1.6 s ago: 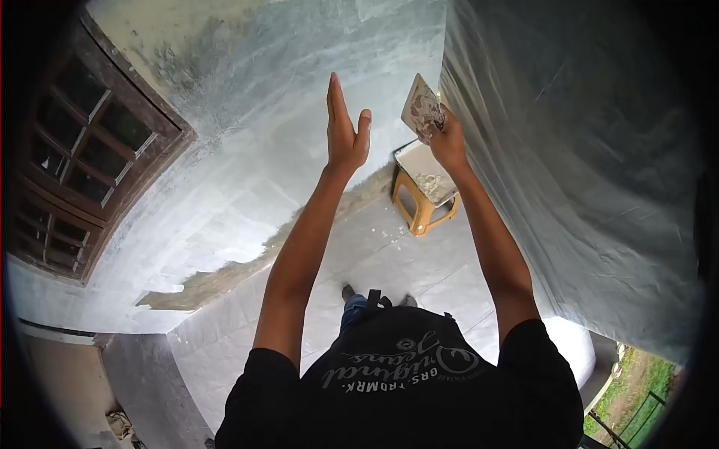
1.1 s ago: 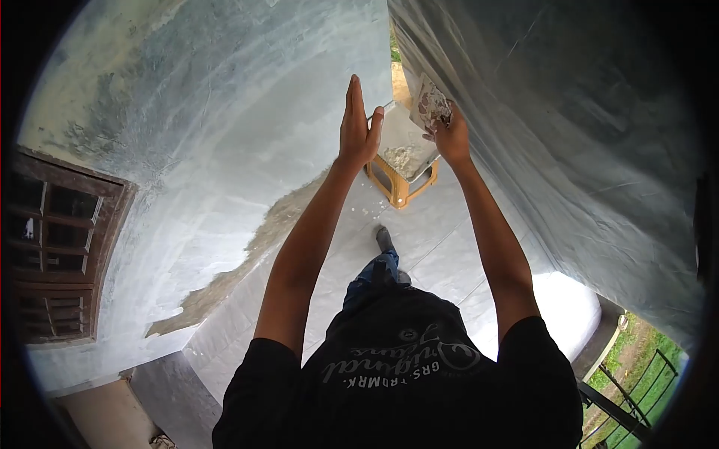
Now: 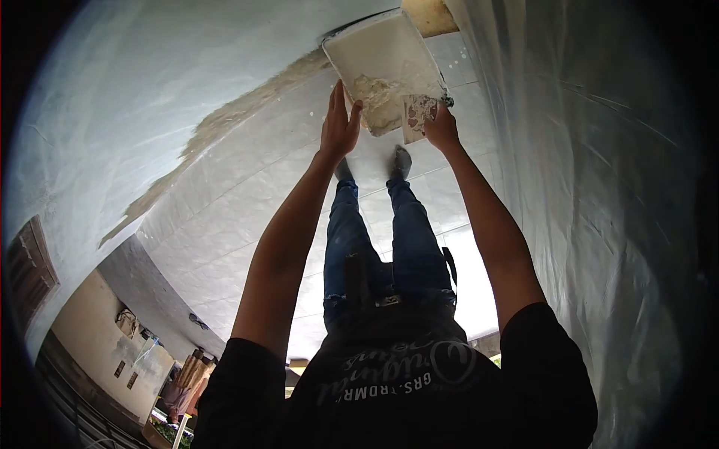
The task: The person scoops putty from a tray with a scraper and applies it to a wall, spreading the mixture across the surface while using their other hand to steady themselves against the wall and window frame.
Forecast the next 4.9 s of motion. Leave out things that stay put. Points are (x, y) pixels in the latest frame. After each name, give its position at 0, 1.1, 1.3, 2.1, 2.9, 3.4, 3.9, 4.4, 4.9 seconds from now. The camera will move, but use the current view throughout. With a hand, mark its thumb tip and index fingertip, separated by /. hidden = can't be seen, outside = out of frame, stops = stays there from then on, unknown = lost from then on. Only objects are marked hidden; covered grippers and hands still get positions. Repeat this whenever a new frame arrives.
putty-covered red scraper: (419, 117) (413, 121) (406, 123) (423, 99) (413, 93) (419, 96) (411, 112) stops
left hand: (361, 102)/(337, 81) (389, 110)/(369, 95) (388, 112)/(370, 98) (383, 109)/(367, 97) stops
right hand: (427, 117)/(431, 109) (421, 121)/(423, 112) (414, 122)/(415, 114) (421, 106)/(432, 100) (414, 102)/(421, 90) (425, 101)/(428, 90) (418, 115)/(421, 105) (420, 112)/(424, 103) (418, 116)/(414, 101)

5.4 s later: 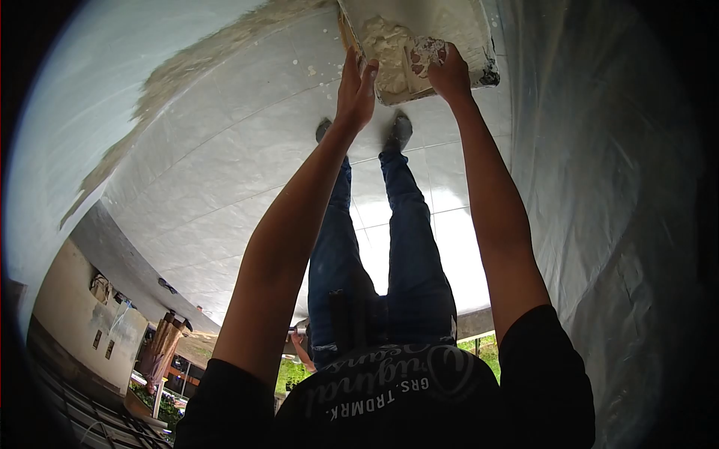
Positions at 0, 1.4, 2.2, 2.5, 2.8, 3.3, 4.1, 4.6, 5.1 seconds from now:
putty-covered red scraper: (425, 57) (442, 51) (496, 61) (554, 88) (569, 64) (595, 89) hidden hidden hidden
left hand: (376, 61)/(354, 44) (321, 55)/(294, 33) unknown
right hand: (431, 61)/(438, 47) (457, 66)/(458, 46) (515, 104)/(519, 67) (567, 148)/(572, 99) (584, 170)/(598, 85) (578, 213)/(617, 99) unknown

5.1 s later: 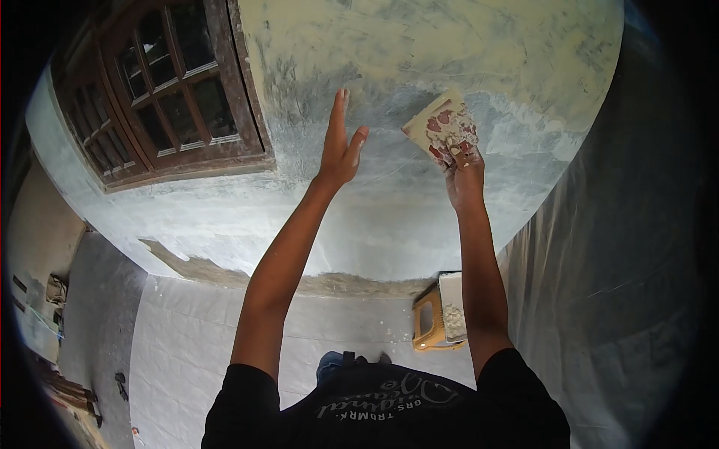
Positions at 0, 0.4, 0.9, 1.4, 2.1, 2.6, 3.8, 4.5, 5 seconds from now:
putty-covered red scraper: (443, 130) (421, 114) (362, 67) (334, 111) (305, 120) (311, 119) (311, 86) (277, 102) (288, 83)
right hand: (450, 144)/(450, 130) (422, 128)/(428, 115) (366, 97)/(368, 70) (333, 145)/(338, 117) (305, 150)/(310, 124) (302, 141)/(306, 119) (297, 110)/(307, 87) (266, 123)/(272, 100) (278, 106)/(285, 81)

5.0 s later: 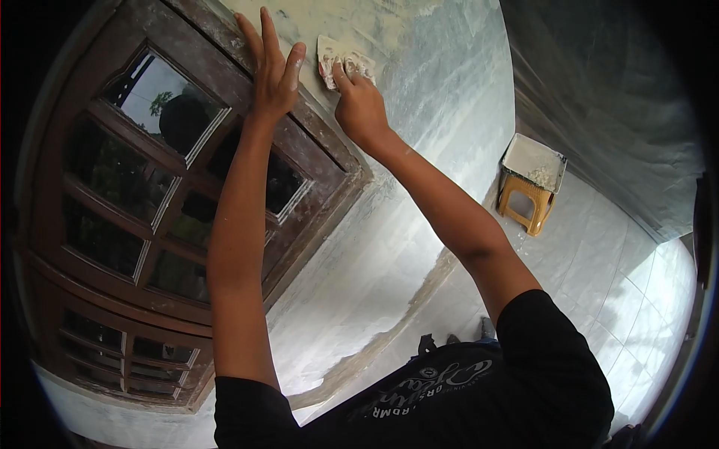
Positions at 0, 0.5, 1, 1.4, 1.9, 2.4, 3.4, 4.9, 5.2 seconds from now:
putty-covered red scraper: (344, 64) (356, 71) (373, 145) (342, 57) (354, 67) (388, 130) (338, 77) (328, 32) (364, 96)
left hand: (302, 44)/(264, 7) (301, 47)/(255, 10) (309, 47)/(259, 11) (305, 61)/(250, 22) (307, 73)/(252, 33) (318, 86)/(265, 43) (316, 87)/(270, 48) (317, 92)/(267, 51) unknown
right hand: (348, 96)/(339, 64) (367, 105)/(352, 73) (388, 166)/(372, 141) (355, 87)/(338, 58) (373, 97)/(352, 67) (408, 147)/(385, 128) (362, 104)/(336, 82) (352, 54)/(320, 28) (385, 117)/(359, 96)

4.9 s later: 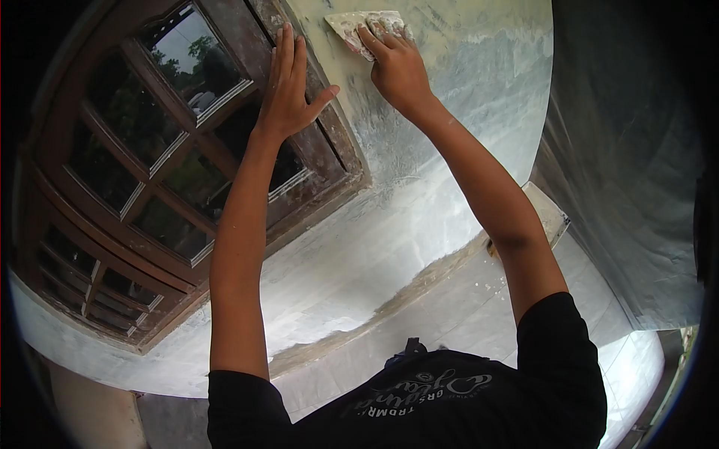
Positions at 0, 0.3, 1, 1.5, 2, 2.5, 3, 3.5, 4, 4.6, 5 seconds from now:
putty-covered red scraper: (367, 34) (384, 105) (381, 115) (358, 43) (400, 122) (376, 74) (397, 131) (366, 70) (393, 143) (375, 103) (384, 56)
right hand: (385, 61)/(360, 28) (399, 131)/(380, 104) (394, 144)/(375, 117) (372, 76)/(354, 46) (420, 145)/(406, 118) (387, 103)/(374, 77) (418, 154)/(403, 127) (375, 100)/(359, 73) (410, 170)/(397, 142) (389, 132)/(369, 106) (399, 95)/(383, 59)

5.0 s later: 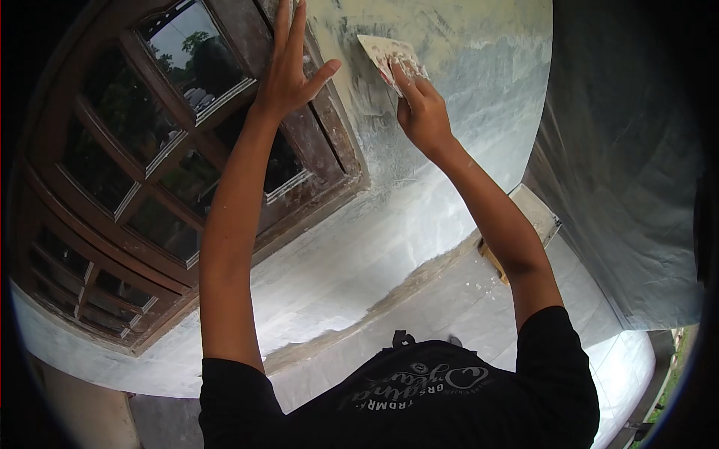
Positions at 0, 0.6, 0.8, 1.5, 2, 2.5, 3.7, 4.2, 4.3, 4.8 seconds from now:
putty-covered red scraper: (391, 61) (389, 140) (407, 54) (394, 52) (392, 150) (372, 81) (427, 79) (409, 121) (415, 121) (414, 92)
left hand: (341, 65)/(299, 2) (354, 67)/outside (354, 67)/outside (353, 69)/outside (353, 68)/outside (337, 79)/(289, 6) unknown
right hand: (404, 100)/(391, 64) (402, 169)/(388, 143) (418, 93)/(408, 59) (403, 93)/(393, 56) (408, 181)/(395, 151) (384, 114)/(367, 89) (439, 113)/(430, 80) (422, 149)/(408, 122) (429, 153)/(415, 123) (421, 120)/(408, 97)

